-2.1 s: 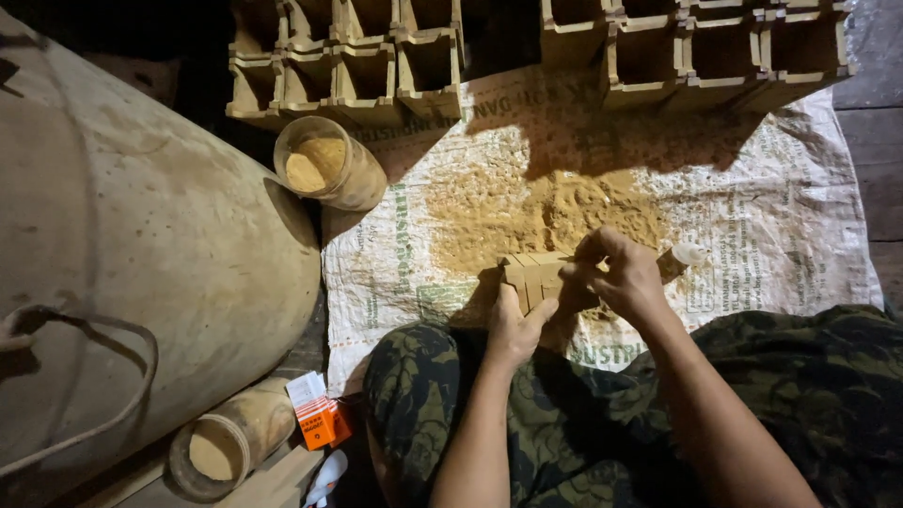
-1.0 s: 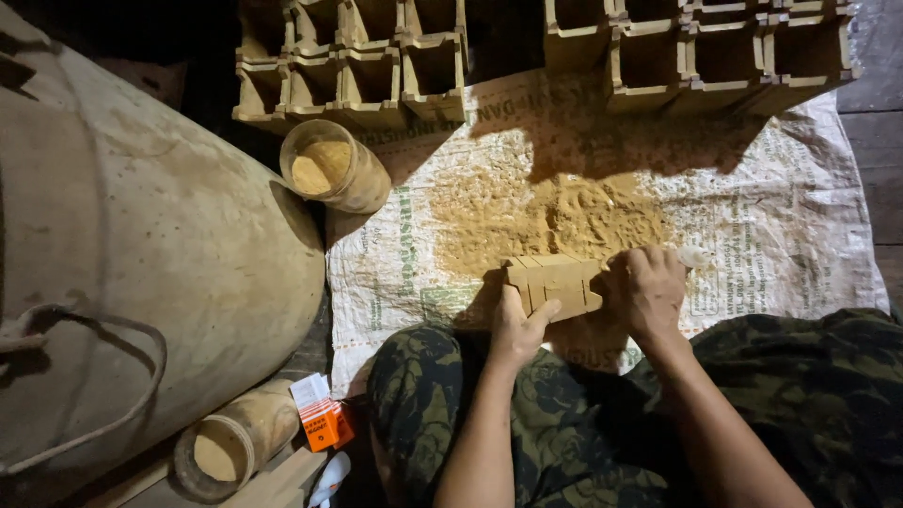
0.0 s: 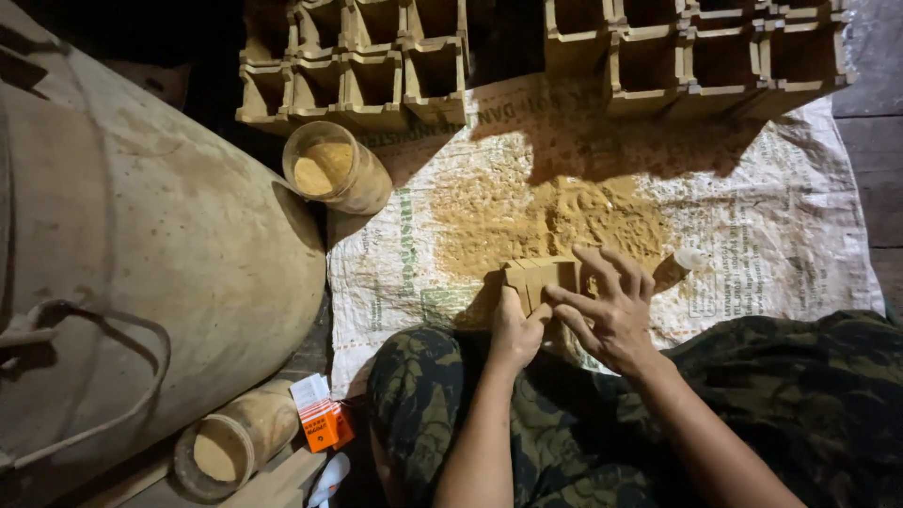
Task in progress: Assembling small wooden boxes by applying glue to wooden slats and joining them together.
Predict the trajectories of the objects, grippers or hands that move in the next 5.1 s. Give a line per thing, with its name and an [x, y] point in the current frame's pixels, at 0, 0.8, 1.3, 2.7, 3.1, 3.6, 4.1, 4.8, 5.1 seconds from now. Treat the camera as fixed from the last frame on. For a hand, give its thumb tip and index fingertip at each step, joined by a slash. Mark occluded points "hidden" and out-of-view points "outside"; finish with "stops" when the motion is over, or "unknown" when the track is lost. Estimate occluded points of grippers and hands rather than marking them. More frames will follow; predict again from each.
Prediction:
small white glue bottle: [687, 261] [687, 261] [687, 261] [687, 261] [667, 293] [587, 327] stops
left hand: [547, 307]/[522, 281] [569, 302]/[539, 288] [558, 307]/[529, 282] [552, 296]/[531, 291] [542, 296]/[512, 275] [526, 289]/[515, 284] [526, 284]/[506, 282] [554, 319]/[531, 287] [551, 317]/[534, 290]
right hand: [556, 307]/[549, 289] [564, 273]/[563, 282] [602, 274]/[611, 275] [683, 280]/[730, 265] [656, 282]/[655, 290] [586, 345]/[591, 316] [570, 345]/[583, 325] stops

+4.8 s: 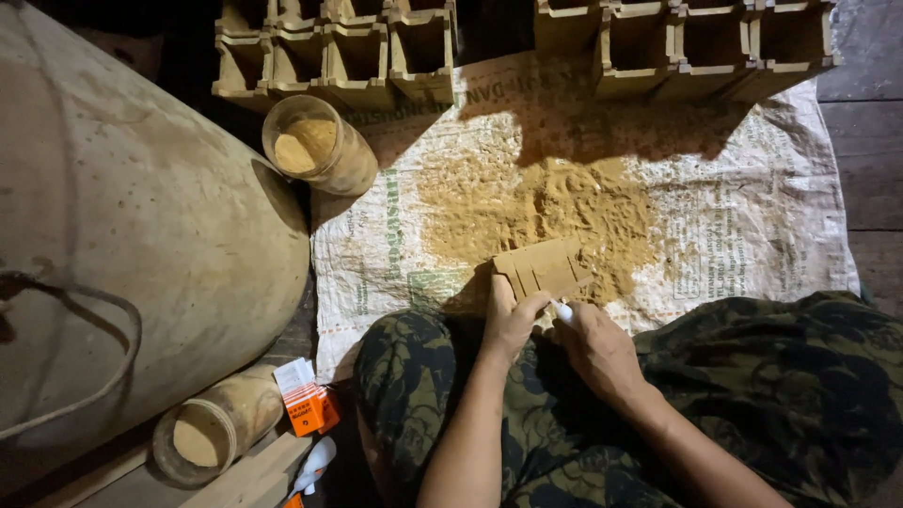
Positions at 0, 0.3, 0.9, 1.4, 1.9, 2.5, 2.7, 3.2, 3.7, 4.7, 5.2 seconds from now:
small white glue bottle: [566, 313] [572, 309] [568, 317] [582, 294] [537, 286] [529, 285] [526, 285] [528, 285] [539, 285] [566, 279] [577, 277]
left hand: [545, 302]/[522, 271] [542, 301]/[525, 273] [547, 304]/[522, 280] [540, 311]/[531, 276] [559, 307]/[537, 276] [559, 304]/[540, 269] [553, 308]/[534, 273] [556, 306]/[538, 275] [553, 309]/[535, 278] [542, 320]/[536, 278] [540, 321]/[534, 280]
right hand: [559, 331]/[565, 312] [557, 328]/[569, 307] [557, 334]/[561, 317] [577, 311]/[591, 284] [547, 294]/[545, 281] [539, 291]/[536, 280] [539, 293]/[534, 281] [537, 291]/[535, 280] [548, 290]/[547, 282] [568, 281]/[573, 277] [586, 280]/[584, 275]

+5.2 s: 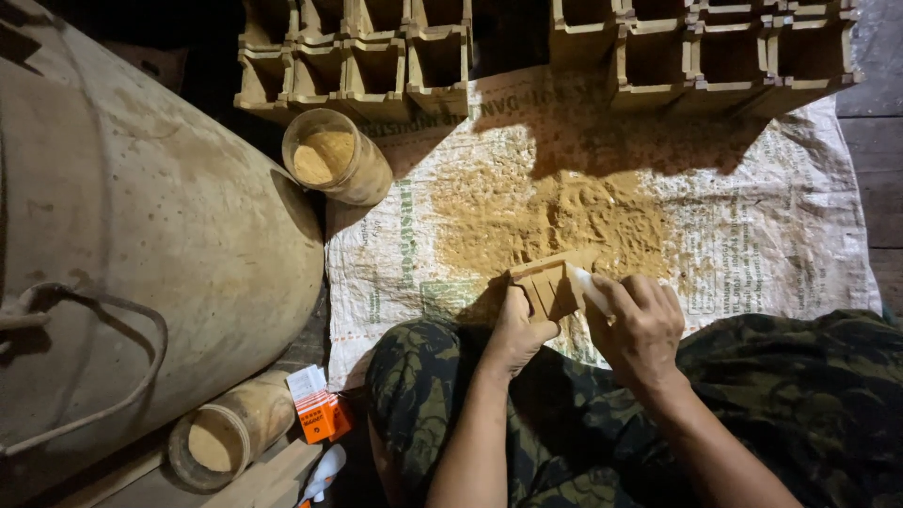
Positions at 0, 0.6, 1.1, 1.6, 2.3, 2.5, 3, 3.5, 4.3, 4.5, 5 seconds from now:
small slatted wooden box: [552, 285] [553, 286] [559, 286] [518, 242] [471, 237] [492, 243] [536, 272] [558, 284] [485, 255] [496, 257] [524, 262]
small white glue bottle: [591, 289] [604, 285] [631, 281] [679, 258] stops
left hand: [551, 332]/[546, 291] [555, 330]/[544, 283] [555, 331]/[544, 281] [515, 294]/[522, 272] [498, 280]/[466, 243] [516, 291]/[483, 243] [509, 274]/[495, 264] [486, 262]/[508, 292] [439, 263]/[450, 264] [443, 251]/[452, 244] [513, 286]/[491, 261]
right hand: [599, 292]/[597, 287] [609, 282]/[609, 282] [628, 284]/[636, 274] [665, 269]/[687, 260] [677, 273]/[687, 253] [676, 286]/[701, 244] [584, 300]/[584, 269] [595, 265]/[588, 280] [577, 247]/[578, 214] [576, 258]/[560, 239] [593, 246]/[595, 238]

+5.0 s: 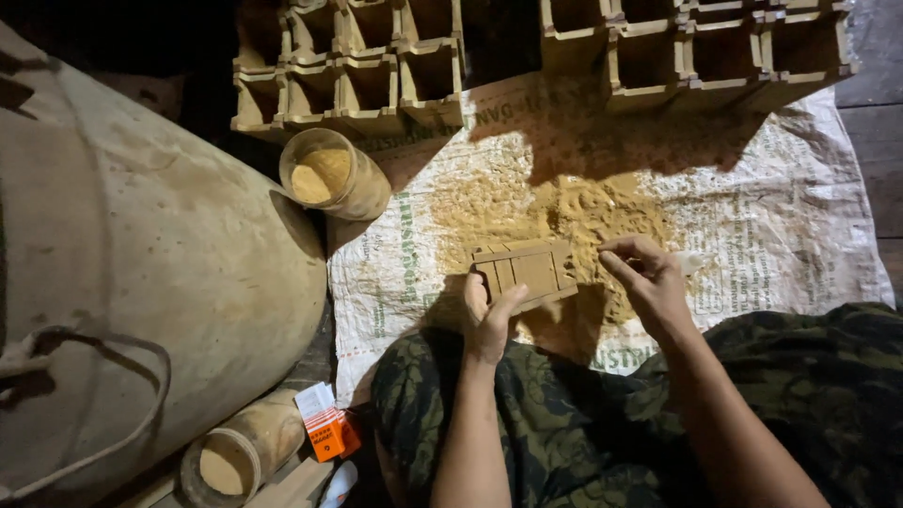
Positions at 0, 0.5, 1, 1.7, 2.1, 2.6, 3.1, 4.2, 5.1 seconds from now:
small slatted wooden box: [525, 275] [539, 282] [541, 284] [544, 284] [545, 285] [547, 285] [547, 284] [541, 287] [513, 277]
left hand: [516, 300]/[492, 275] [536, 312]/[514, 289] [544, 315]/[521, 291] [546, 314]/[526, 289] [548, 309]/[530, 286] [557, 307]/[537, 284] [557, 307]/[536, 279] [550, 307]/[509, 279] [520, 283]/[498, 267]
right hand: [594, 258]/[595, 249] [575, 274]/[583, 259] [587, 271]/[594, 258] [591, 272]/[600, 260] [577, 288]/[598, 265] [570, 284]/[595, 264] [567, 273]/[594, 259] [590, 268]/[596, 268] [616, 247]/[613, 238]

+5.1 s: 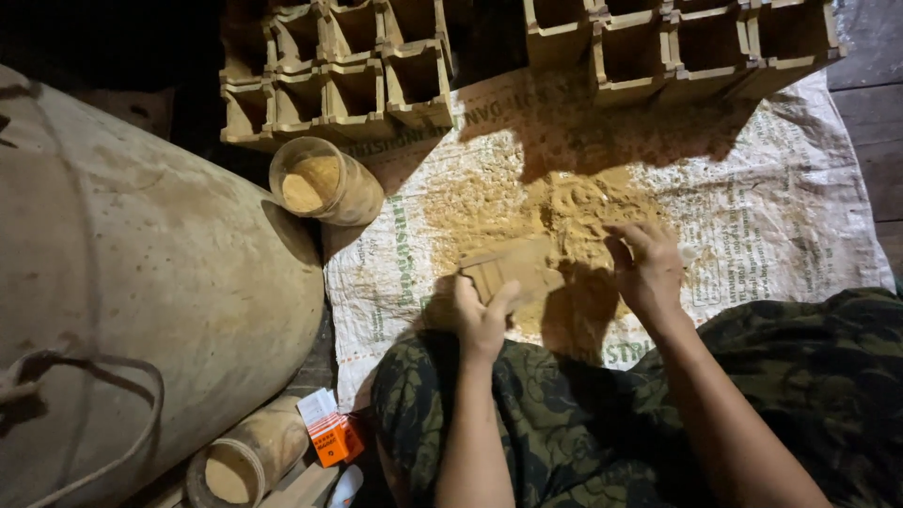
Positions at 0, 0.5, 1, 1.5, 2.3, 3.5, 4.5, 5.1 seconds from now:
small slatted wooden box: [506, 274] [520, 274] [534, 286] [539, 286] [511, 270] [536, 284] [529, 274] [546, 285]
left hand: [514, 280]/[491, 264] [515, 295]/[489, 272] [549, 300]/[531, 272] [548, 305]/[529, 274] [517, 281]/[485, 256] [531, 314]/[527, 281] [527, 301]/[496, 273] [542, 310]/[532, 281]
right hand: [609, 239]/[606, 230] [564, 261]/[569, 264] [550, 278]/[552, 267] [556, 263]/[555, 244] [568, 251]/[569, 235] [548, 247]/[550, 240] [593, 275]/[572, 259] [562, 275]/[564, 266]

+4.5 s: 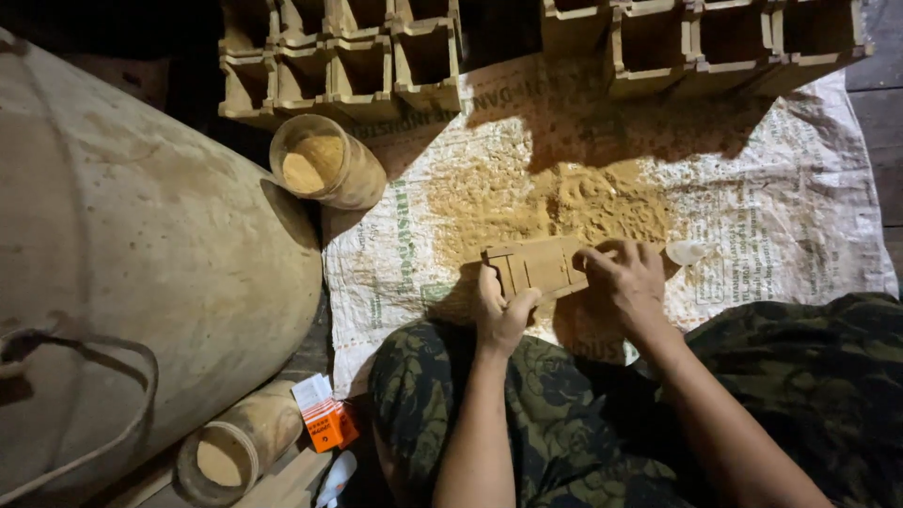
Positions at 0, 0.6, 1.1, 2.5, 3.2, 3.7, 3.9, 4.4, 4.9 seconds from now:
small slatted wooden box: [536, 270] [551, 281] [546, 284] [548, 279] [543, 284] [549, 276] [552, 276] [556, 277] [548, 281]
left hand: [533, 297]/[502, 267] [546, 306]/[537, 276] [550, 319]/[549, 287] [547, 303]/[544, 274] [546, 316]/[551, 285] [544, 299]/[530, 270] [542, 300]/[528, 274] [554, 298]/[542, 264] [537, 319]/[540, 297]
right hand: [599, 273]/[579, 256] [570, 272]/[572, 262] [555, 264]/[559, 252] [566, 269]/[559, 256] [544, 262]/[550, 245] [607, 246]/[603, 227] [598, 262]/[602, 254] [587, 248]/[584, 242] [543, 249]/[542, 245]

